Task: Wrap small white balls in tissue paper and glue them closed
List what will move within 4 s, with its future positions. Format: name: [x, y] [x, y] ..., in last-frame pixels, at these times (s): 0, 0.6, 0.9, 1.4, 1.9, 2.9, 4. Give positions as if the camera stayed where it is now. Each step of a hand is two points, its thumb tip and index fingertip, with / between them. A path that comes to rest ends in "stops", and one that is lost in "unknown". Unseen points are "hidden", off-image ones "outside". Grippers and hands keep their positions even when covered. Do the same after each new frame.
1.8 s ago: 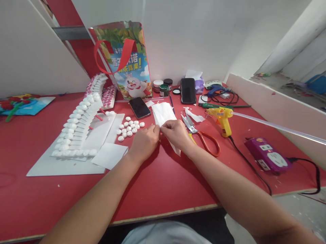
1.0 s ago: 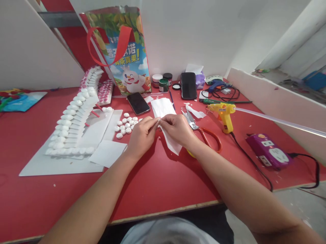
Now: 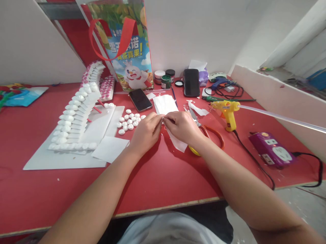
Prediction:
white tissue paper strip: [175, 140] [174, 140] [173, 140] [174, 136] [176, 134] [180, 130] [176, 136]
right hand: [167, 120]/[172, 127] [166, 119]/[172, 126] [165, 119]/[168, 127] [164, 111]/[158, 120] [159, 116]/[160, 123] [159, 119]/[166, 124] [164, 120]/[169, 120]

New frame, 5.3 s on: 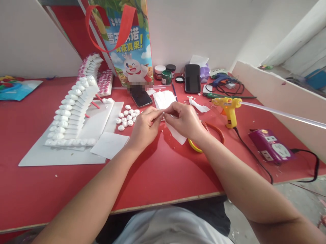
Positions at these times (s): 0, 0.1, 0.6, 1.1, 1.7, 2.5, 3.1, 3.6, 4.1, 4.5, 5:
white tissue paper strip: [176, 134] [175, 136] [175, 133] [174, 131] [177, 129] [165, 115] [169, 123] [165, 119] [170, 122] [169, 128] [171, 121]
left hand: [164, 114]/[170, 114] [164, 114]/[170, 114] [165, 114]/[167, 115] [165, 114]/[164, 114] [164, 113]/[166, 113] [161, 113]/[162, 111] [163, 115]/[164, 115] [162, 115]/[162, 114] [160, 114]/[161, 114] [163, 115]/[162, 115] [160, 113]/[159, 111]
right hand: [167, 116]/[167, 118] [166, 116]/[168, 118] [165, 115]/[167, 118] [166, 110]/[168, 112] [162, 109]/[162, 115] [162, 116]/[164, 119] [164, 118]/[166, 119] [165, 121]/[167, 118] [167, 112]/[168, 116] [163, 122]/[166, 124] [166, 104]/[163, 113]

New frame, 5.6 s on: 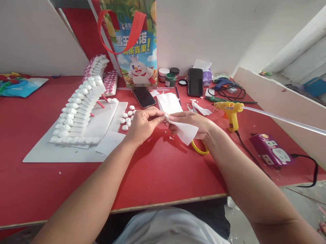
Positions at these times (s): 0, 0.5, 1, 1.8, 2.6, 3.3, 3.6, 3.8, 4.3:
white tissue paper strip: [183, 130] [175, 130] [175, 130] [175, 129] [175, 128] [167, 113] stops
left hand: [169, 117]/[169, 117] [167, 115]/[167, 114] [168, 115]/[169, 114] [169, 113]/[170, 112] [167, 112]/[170, 113] [166, 111]/[167, 109] [166, 111]/[169, 111] [167, 114]/[172, 109] [170, 111]/[170, 112]
right hand: [167, 118]/[167, 122] [165, 117]/[168, 122] [168, 115]/[172, 119] [168, 114]/[169, 118] [168, 108]/[164, 115] [167, 111]/[172, 124] [168, 114]/[173, 126] [169, 112]/[170, 123] [167, 110]/[169, 124]

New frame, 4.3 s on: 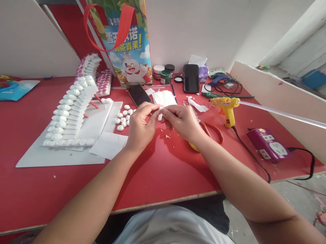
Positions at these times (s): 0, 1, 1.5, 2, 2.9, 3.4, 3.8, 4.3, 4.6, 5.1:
white tissue paper strip: [161, 109] [174, 118] [174, 121] [162, 109] [162, 112] [165, 110] [171, 114] [172, 121] [169, 122] [164, 117]
left hand: [164, 109]/[165, 110] [161, 108]/[160, 108] [164, 112]/[164, 111] [163, 109]/[161, 108] [165, 113]/[167, 113] [160, 110]/[161, 110] [159, 108]/[158, 107] [161, 112]/[162, 113] [163, 113]/[163, 114] [162, 108]/[164, 109]
right hand: [161, 108]/[164, 122] [173, 94]/[166, 112] [163, 109]/[165, 117] [162, 110]/[169, 118] [162, 113]/[163, 120] [161, 114]/[164, 115] [172, 94]/[165, 111] [166, 110]/[162, 116] [160, 117]/[161, 120] [160, 110]/[164, 117]

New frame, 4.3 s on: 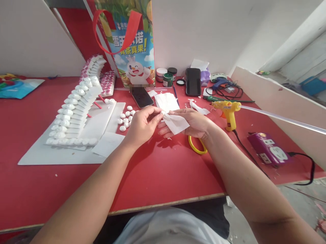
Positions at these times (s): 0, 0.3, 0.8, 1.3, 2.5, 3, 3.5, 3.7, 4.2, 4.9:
white tissue paper strip: [175, 123] [171, 124] [166, 119] [166, 116] [164, 110] [168, 111] [171, 116] [170, 117] [164, 109] [167, 111]
left hand: [164, 114]/[164, 115] [165, 115]/[165, 116] [165, 111]/[167, 111] [168, 115]/[169, 113] [166, 111]/[168, 110] [167, 114]/[169, 110] [165, 111]/[169, 110] [166, 112]/[169, 111] [165, 110]/[168, 108] [168, 112]/[171, 108]
right hand: [168, 112]/[164, 118] [163, 119]/[163, 121] [163, 112]/[166, 119] [164, 114]/[168, 120] [164, 112]/[167, 120] [166, 113]/[168, 122] [169, 103]/[164, 114] [167, 104]/[166, 117] [164, 111]/[166, 120] [168, 111]/[168, 118]

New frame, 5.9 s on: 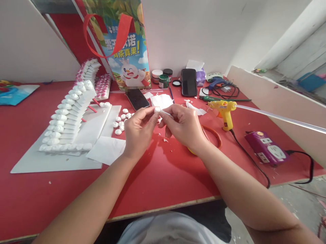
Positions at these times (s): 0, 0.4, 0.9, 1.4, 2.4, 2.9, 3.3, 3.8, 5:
white tissue paper strip: [159, 110] [160, 112] [158, 112] [160, 112] [159, 111] [159, 111] [160, 113] [160, 115] [161, 117]
left hand: [161, 113]/[161, 109] [163, 116]/[162, 110] [161, 113]/[163, 112] [160, 114]/[162, 107] [162, 113]/[163, 111] [161, 114]/[165, 107] [164, 115]/[161, 113] [163, 117]/[164, 113] [165, 118]/[162, 117]
right hand: [157, 112]/[163, 121] [162, 115]/[164, 122] [160, 115]/[164, 125] [160, 113]/[164, 121] [161, 113]/[166, 119] [161, 113]/[163, 120] [161, 114]/[162, 120] stops

